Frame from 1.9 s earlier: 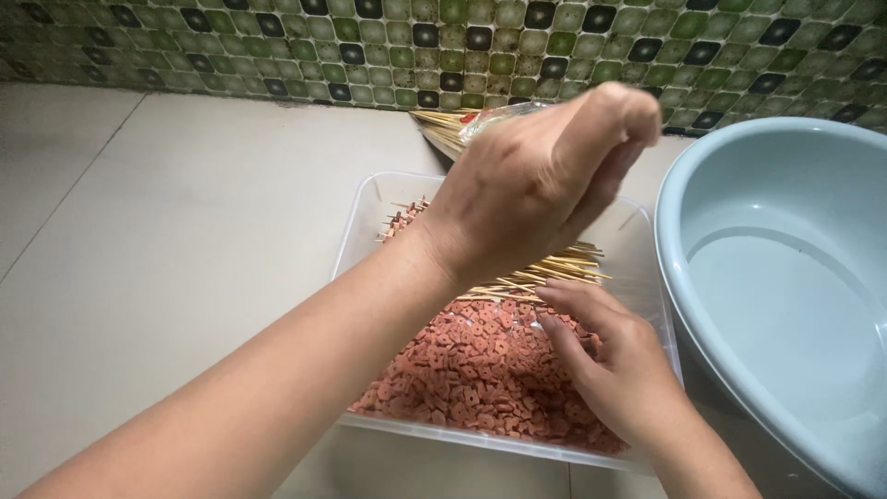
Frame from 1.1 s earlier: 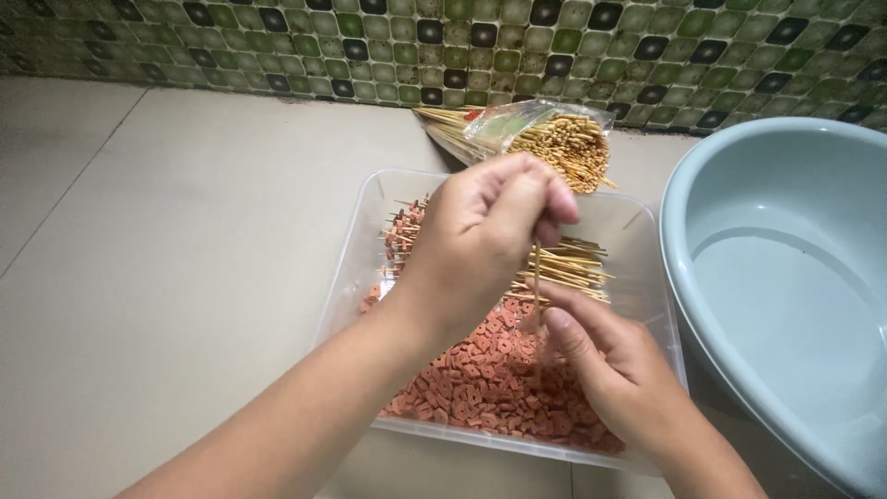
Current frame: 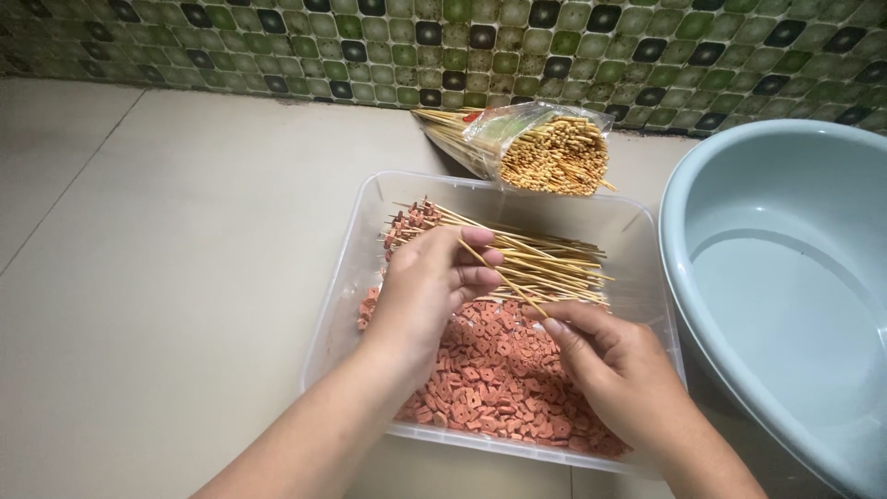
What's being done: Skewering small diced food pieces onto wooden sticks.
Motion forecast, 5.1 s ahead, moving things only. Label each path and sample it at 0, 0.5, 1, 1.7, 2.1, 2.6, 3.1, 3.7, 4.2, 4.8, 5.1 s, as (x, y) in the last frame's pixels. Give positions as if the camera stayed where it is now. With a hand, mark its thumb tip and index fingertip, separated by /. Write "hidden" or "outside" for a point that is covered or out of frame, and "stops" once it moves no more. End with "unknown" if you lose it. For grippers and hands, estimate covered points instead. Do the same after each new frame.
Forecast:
wooden skewer: (517, 290) (530, 266) (528, 267) stops
left hand: (460, 235)/(489, 238) (554, 410)/(548, 349) (486, 418)/(523, 405) (505, 430)/(516, 417) (482, 396)/(539, 400) (506, 407)/(499, 399) (538, 437)/(543, 413) (526, 428)/(539, 408) (513, 436)/(539, 411) (481, 407)/(517, 418) (485, 402)/(527, 412)
right hand: (549, 330)/(526, 321) (563, 314)/(540, 311) (560, 315)/(538, 313) (559, 316)/(543, 313) (558, 316)/(537, 311) (557, 315)/(540, 314) (559, 317)/(540, 311) (559, 317)/(546, 315) (557, 318)/(545, 314) (558, 317)/(542, 316) (556, 318)/(537, 316)

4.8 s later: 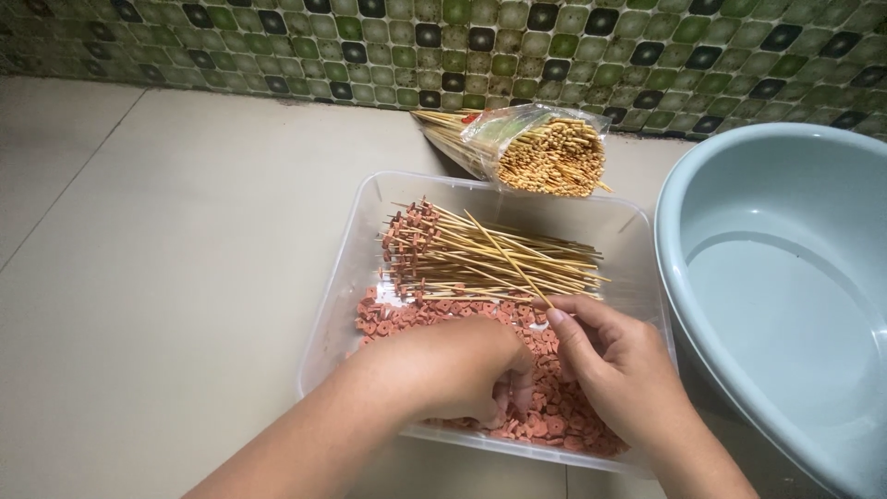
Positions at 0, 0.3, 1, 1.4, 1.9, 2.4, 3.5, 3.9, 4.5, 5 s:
wooden skewer: (521, 273) (521, 273) (522, 273) (514, 272) (493, 264) (489, 269) (498, 277) (507, 299) (507, 292) (526, 226)
left hand: (476, 407)/(513, 418) (480, 402)/(522, 412) (509, 382)/(534, 392) (495, 277)/(512, 277) (457, 236)/(457, 217) (448, 233)/(445, 217) (470, 254)/(470, 244) (494, 292)/(492, 276) (484, 285)/(480, 278) (473, 217)/(470, 210)
right hand: (553, 318)/(538, 317) (551, 319)/(533, 317) (555, 318)/(534, 318) (557, 333)/(525, 277) (555, 338)/(516, 284) (554, 338)/(513, 288) (555, 337)/(520, 294) (545, 336)/(519, 310) (551, 331)/(529, 300) (551, 322)/(559, 253)

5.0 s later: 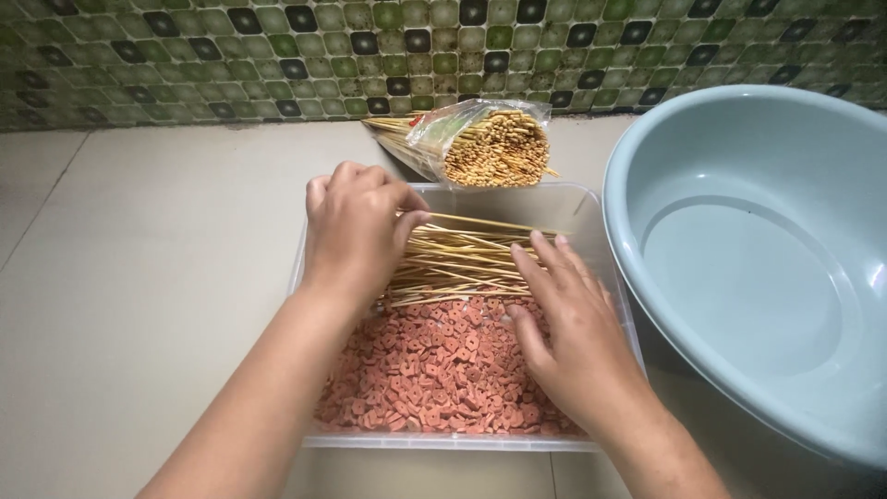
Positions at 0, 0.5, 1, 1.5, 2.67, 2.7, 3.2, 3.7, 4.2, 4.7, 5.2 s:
wooden skewer: hidden hidden hidden (522, 136) (526, 282) (526, 282) (530, 283) (529, 282) (529, 282) (527, 283) (473, 276)
left hand: (425, 219)/(421, 213) (462, 213)/(442, 200) (485, 151)/(479, 132) (533, 136)/(526, 134) (462, 415)/(467, 390) (459, 416)/(467, 390) (456, 408)/(461, 399) (464, 402)/(462, 402) (465, 403)/(458, 407) (505, 379)/(491, 381) (435, 230)/(437, 220)
right hand: (511, 313)/(512, 244) (512, 316)/(507, 262) (511, 318)/(504, 273) (528, 304)/(508, 269) (538, 290)/(512, 267) (539, 290)/(512, 267) (539, 291)/(516, 265) (538, 290)/(517, 266) (539, 288)/(515, 265) (540, 292)/(514, 264) (511, 315)/(482, 280)

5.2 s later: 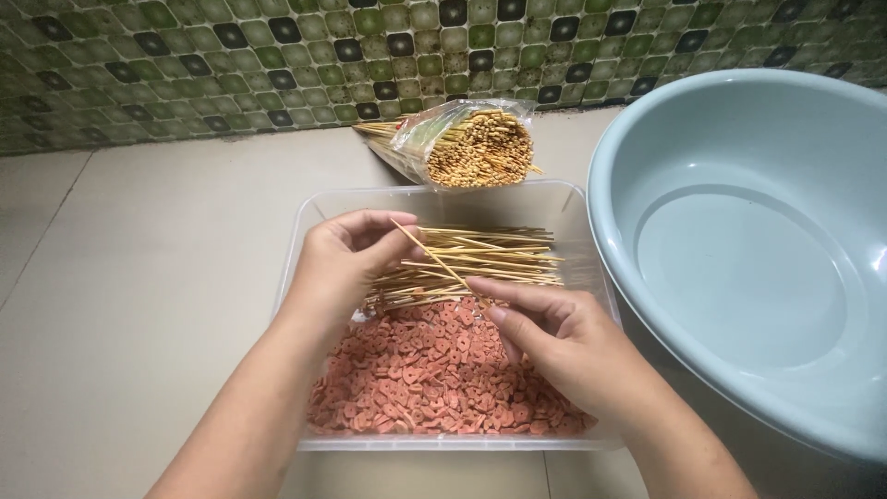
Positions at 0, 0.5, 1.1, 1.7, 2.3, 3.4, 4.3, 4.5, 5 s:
wooden skewer: (455, 276) (450, 273) (450, 274) (456, 280) (462, 295) hidden hidden hidden hidden
left hand: (414, 232)/(419, 222) (393, 226)/(394, 213) (408, 239)/(409, 226) (404, 239)/(412, 229) (451, 299)/(448, 281) (395, 257)/(430, 256) (389, 260)/(423, 254) (398, 261)/(427, 253) (413, 269)/(434, 250)
right hand: (492, 314)/(465, 280) (493, 317)/(464, 281) (497, 320)/(464, 287) (488, 317)/(474, 297) (494, 319)/(466, 294) (497, 325)/(491, 282) (497, 330)/(503, 264) (504, 319)/(509, 252) (495, 320)/(518, 257)

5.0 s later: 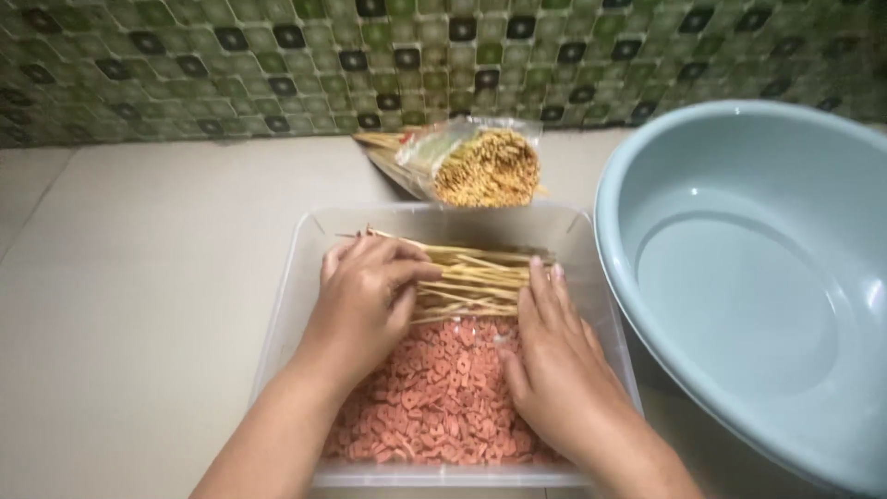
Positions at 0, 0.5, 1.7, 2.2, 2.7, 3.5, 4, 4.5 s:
wooden skewer: hidden hidden hidden hidden hidden (507, 236) (495, 296) (465, 310)
left hand: (416, 293)/(437, 274) (404, 296)/(430, 299) (480, 176)/(478, 158) (453, 136)/(459, 151) (455, 118)/(459, 141) (606, 321)/(637, 306) (578, 434)/(567, 420) (506, 427)/(516, 391)
right hand: (501, 346)/(523, 281) (501, 360)/(518, 280) (500, 368)/(499, 296) (499, 370)/(498, 298) (503, 374)/(501, 301) (566, 299)/(558, 289) (512, 330)/(485, 309) (498, 351)/(481, 322)

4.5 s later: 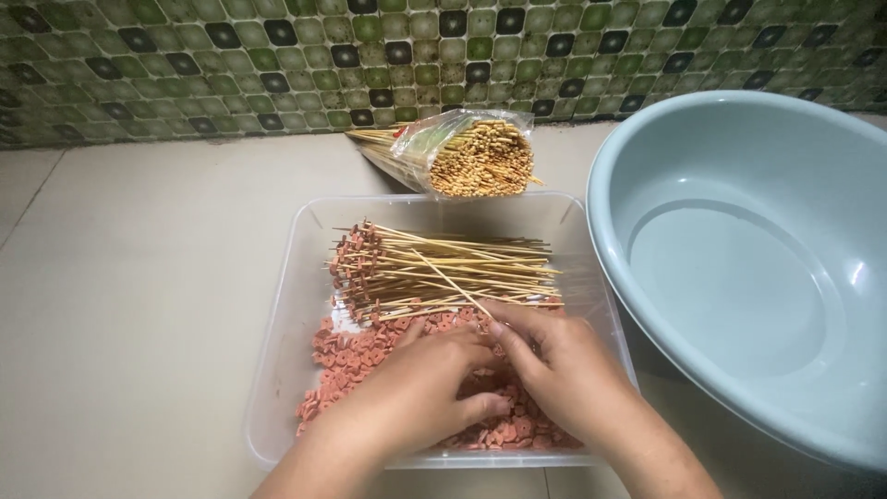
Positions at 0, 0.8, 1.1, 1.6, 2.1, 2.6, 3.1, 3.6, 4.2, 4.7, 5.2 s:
left hand: (505, 408)/(514, 374) (483, 423)/(487, 386) (465, 399)/(482, 376) (457, 397)/(474, 390) (459, 394)/(495, 384) (506, 429)/(501, 389) (504, 441)/(493, 413) (479, 422)/(492, 417) (499, 436)/(496, 413) (481, 426)/(493, 403) (488, 403)/(497, 383)
right hand: (497, 334)/(480, 307) (492, 341)/(475, 320) (490, 340)/(471, 320) (495, 342)/(467, 317) (493, 341)/(470, 316) (493, 338)/(470, 317) (492, 337)/(473, 317) (490, 336)/(473, 317) (491, 339)/(472, 322) (492, 340)/(469, 322) (493, 338)/(474, 316)

